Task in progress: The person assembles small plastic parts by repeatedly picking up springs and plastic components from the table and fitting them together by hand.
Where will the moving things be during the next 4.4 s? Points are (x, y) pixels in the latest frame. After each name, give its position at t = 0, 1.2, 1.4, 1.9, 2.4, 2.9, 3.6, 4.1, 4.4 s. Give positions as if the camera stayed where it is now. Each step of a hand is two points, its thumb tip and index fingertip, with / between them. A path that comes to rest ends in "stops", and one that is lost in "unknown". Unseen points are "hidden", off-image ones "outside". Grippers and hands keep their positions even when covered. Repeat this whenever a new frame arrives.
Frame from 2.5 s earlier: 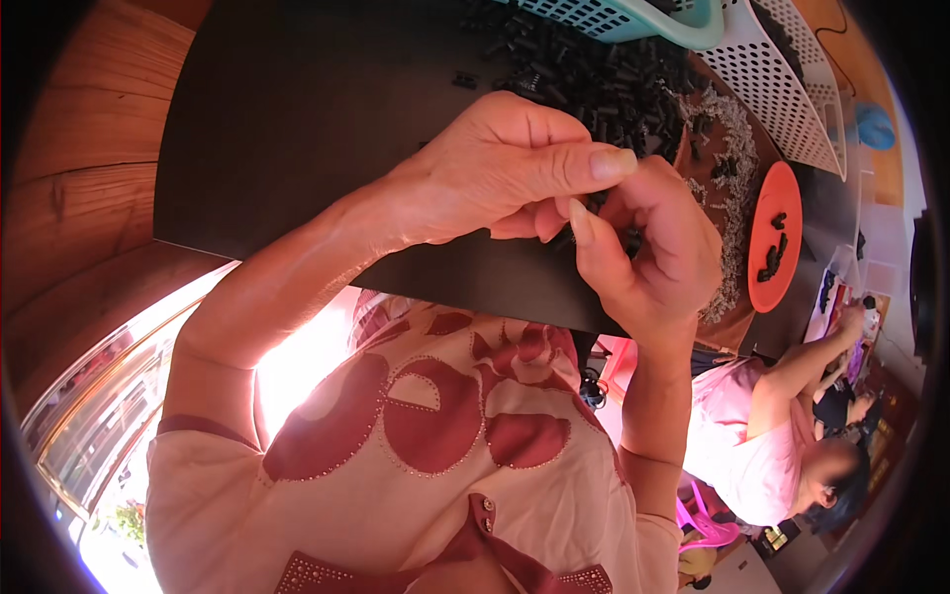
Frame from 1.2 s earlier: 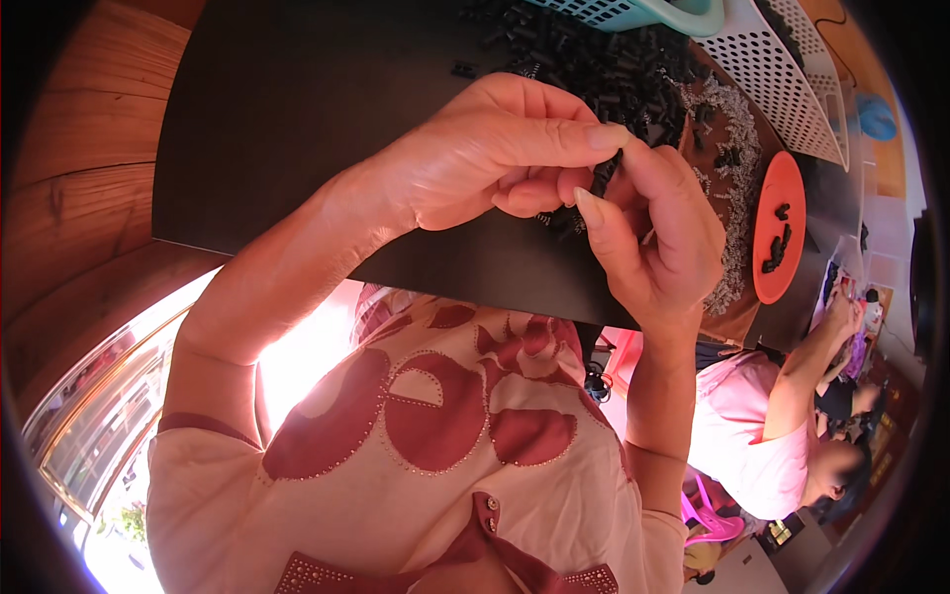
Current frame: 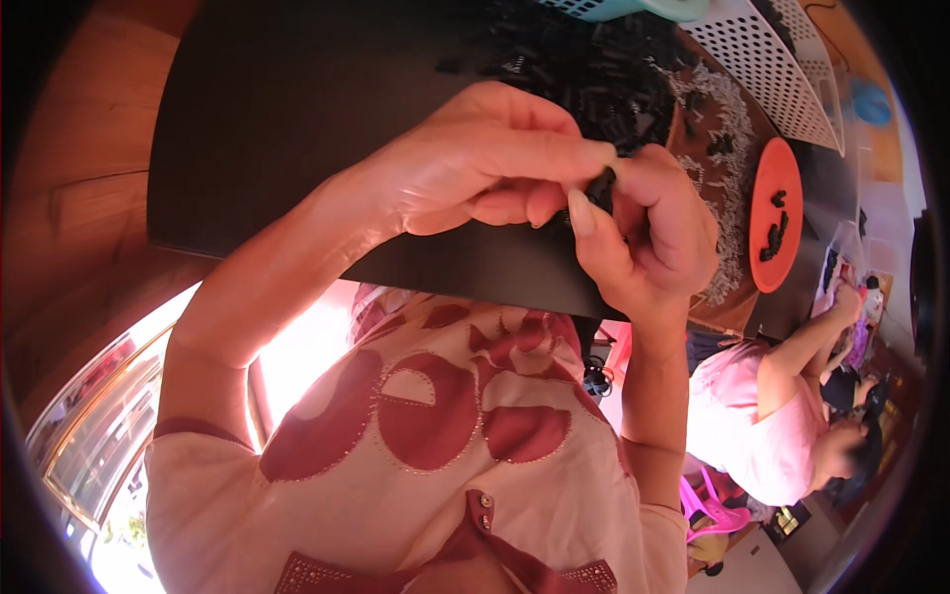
black plastic spring assembly: (601, 187) hidden hidden hidden hidden (783, 219) (747, 195) stops
left hand: (598, 144)/(561, 183) outside/(432, 9) outside/(444, 10) outside/(449, 10) unknown
right hand: (582, 189)/(612, 166) (569, 132)/(556, 109) (564, 130)/(552, 106) (606, 126)/(606, 112) (616, 122)/(624, 118) (796, 208)/(792, 201) (601, 110)/(593, 93) (534, 109)/(529, 97) (529, 102)/(524, 90)

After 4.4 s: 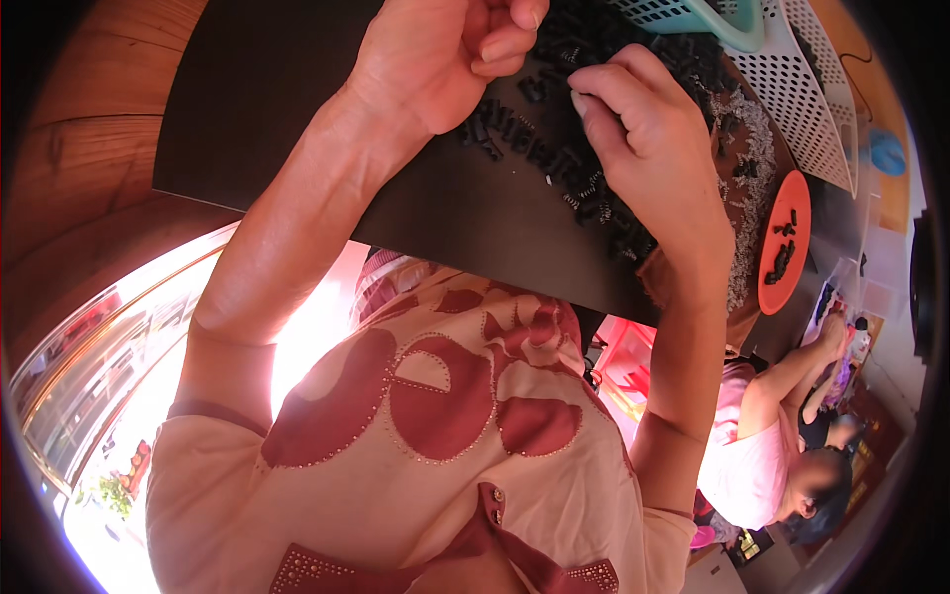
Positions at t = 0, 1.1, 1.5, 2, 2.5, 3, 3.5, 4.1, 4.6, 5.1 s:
black plastic housing: hidden (567, 81) (636, 66) outside outside outside (604, 45) (607, 53) (599, 54) (600, 67)
small metal spring: hidden hidden hidden hidden hidden (616, 70) (623, 54) (621, 36) (609, 36) hidden
right hand: (589, 100)/(586, 88) (565, 88)/(579, 76) (621, 83)/(648, 68) (602, 95)/(608, 84) (541, 116)/(549, 108) (614, 88)/(626, 87) (625, 69)/(638, 64) (625, 57)/(635, 48) (631, 59)/(637, 23) (629, 60)/(628, 43)

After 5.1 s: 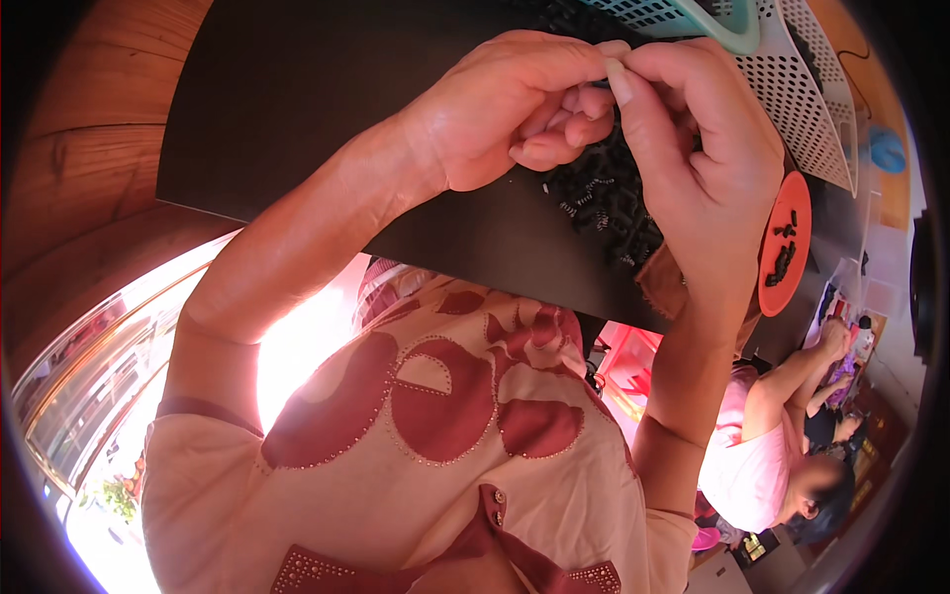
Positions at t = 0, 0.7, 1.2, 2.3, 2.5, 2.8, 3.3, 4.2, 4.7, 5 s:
black plastic housing: (601, 83) (608, 73) hidden (610, 74) (622, 90) (625, 93) (641, 114) (648, 127) (645, 135) (646, 147)
small metal spring: hidden hidden hidden (620, 79) (630, 95) (638, 106) (652, 125) (650, 137) (648, 144) (651, 156)
small black plastic insert: hidden hidden hidden (657, 113) (655, 109) (661, 112) (661, 134) (658, 139) (653, 145) (656, 158)
left hand: (607, 50)/(589, 101) (596, 30)/(595, 96) outside/(575, 19) (600, 26)/(600, 79) (613, 42)/(603, 101) (623, 49)/(607, 109) (638, 57)/(622, 126) (653, 78)/(633, 142) (649, 80)/(636, 145) (653, 93)/(647, 152)
right hand: (629, 75)/(628, 58) (621, 87)/(620, 60) (608, 101)/(607, 90) (655, 130)/(659, 110) (654, 122)/(659, 102) (658, 127)/(669, 103) (661, 156)/(676, 129) (666, 147)/(674, 140) (660, 156)/(667, 142) (664, 171)/(668, 158)

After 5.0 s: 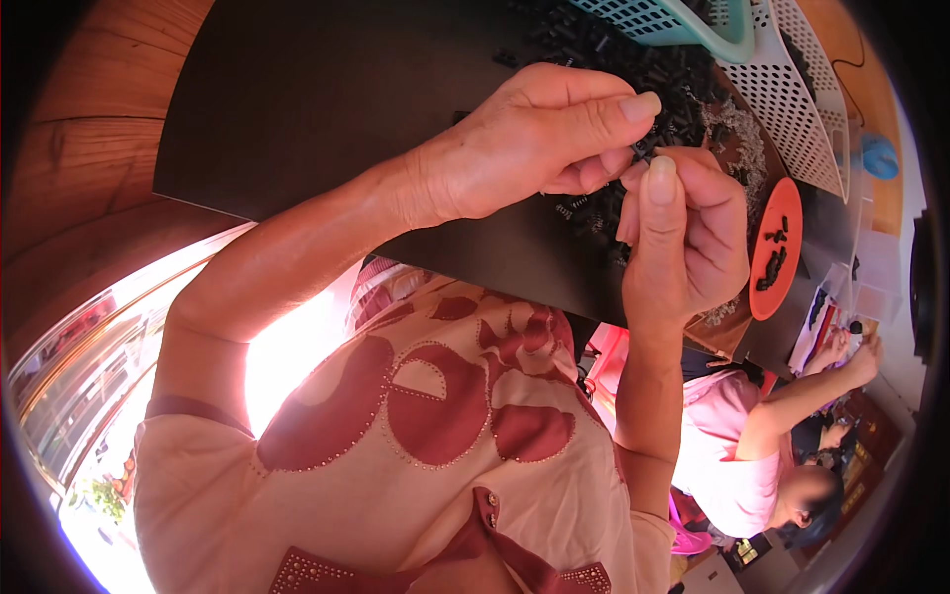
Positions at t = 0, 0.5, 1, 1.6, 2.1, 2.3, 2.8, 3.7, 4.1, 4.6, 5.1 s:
black plastic housing: (641, 148) (640, 159) (638, 157) (632, 151) (633, 158) (635, 166) (637, 178) (638, 186) (634, 200) (785, 211) hidden
left hand: (649, 95)/(641, 154) (644, 102)/(633, 160) (650, 102)/(634, 162) (637, 88)/(627, 152) (652, 97)/(624, 164) (651, 99)/(624, 166) (663, 110)/(623, 180) (653, 145)/(619, 170) (653, 159)/(607, 184) (628, 69)/(627, 141) outside/(568, 41)
right hand: (658, 172)/(663, 159) (641, 180)/(660, 174) (638, 178)/(655, 169) (627, 175)/(648, 167) (624, 177)/(648, 171) (623, 186)/(651, 161) (606, 186)/(640, 141) (604, 180)/(645, 156) (601, 193)/(644, 193) (772, 206)/(779, 203) (768, 215)/(763, 215)

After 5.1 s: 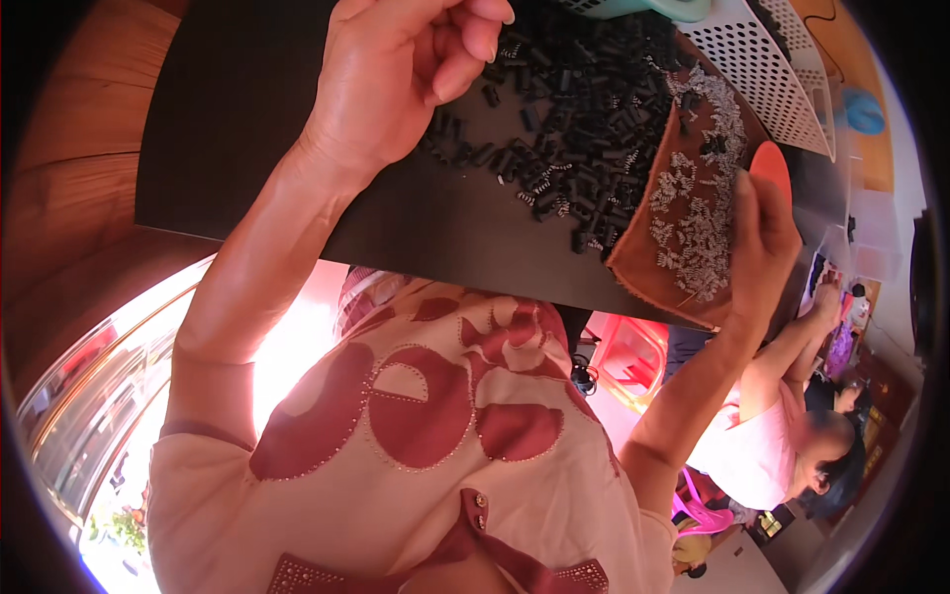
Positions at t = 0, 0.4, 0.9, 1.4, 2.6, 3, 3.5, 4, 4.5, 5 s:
bunch of black plastic parts: (457, 147) (457, 147) (436, 138) (483, 125) hidden (509, 139) stops
black plastic housing: hidden hidden hidden hidden (574, 92) (521, 5) hidden hidden hidden hidden
left hand: outside/(489, 24) outside outside outside (577, 101)/(581, 99) (510, 21)/(533, 28) outside (558, 33)/(554, 13) outside outside
right hand: (745, 179)/(740, 180) (542, 112)/(540, 97) (436, 156)/(448, 136) (472, 140)/(489, 125) (573, 119)/(587, 75) (576, 97)/(574, 79) (598, 108)/(599, 94) (646, 172)/(647, 159) (548, 78)/(542, 60) (544, 61)/(533, 54)

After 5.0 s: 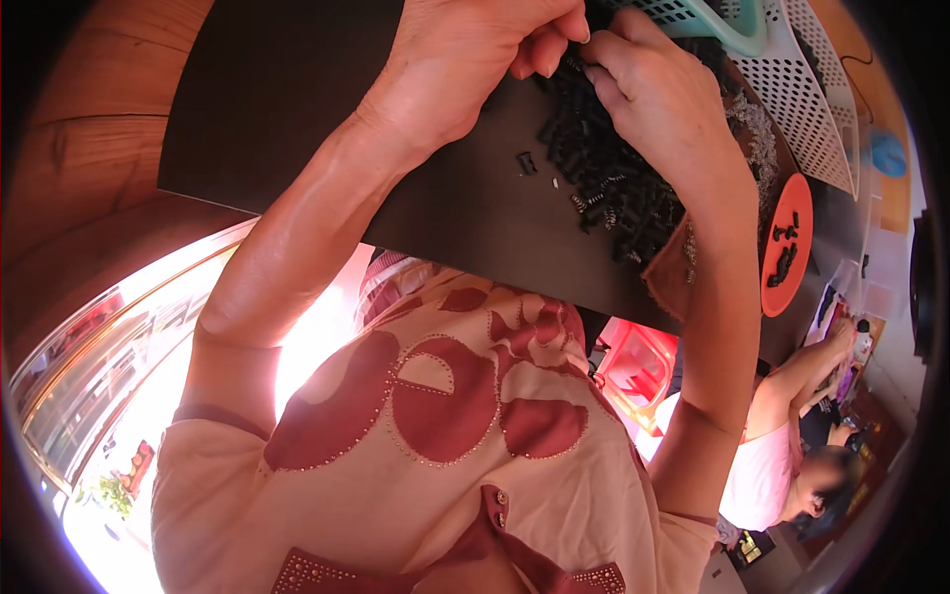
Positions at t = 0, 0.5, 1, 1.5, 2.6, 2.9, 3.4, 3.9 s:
black plastic housing: hidden (611, 30) (633, 85) (633, 80) (669, 117) (675, 110) (684, 99) (693, 89)
small metal spring: hidden (653, 62) (643, 80) (663, 90) (684, 118) (688, 112) (693, 103) (698, 94)
left hand: outside outside/(616, 9) (626, 45)/(638, 79) (624, 47)/(639, 82) (661, 79)/(669, 112) (689, 85)/(690, 114) (706, 88)/(704, 104) (686, 64)/(690, 127)
right hand: (610, 72)/(600, 63) (652, 75)/(662, 67) (652, 94)/(647, 76) (670, 101)/(667, 80) (693, 132)/(690, 119) (709, 133)/(714, 117) (708, 128)/(709, 114) (709, 153)/(711, 135)

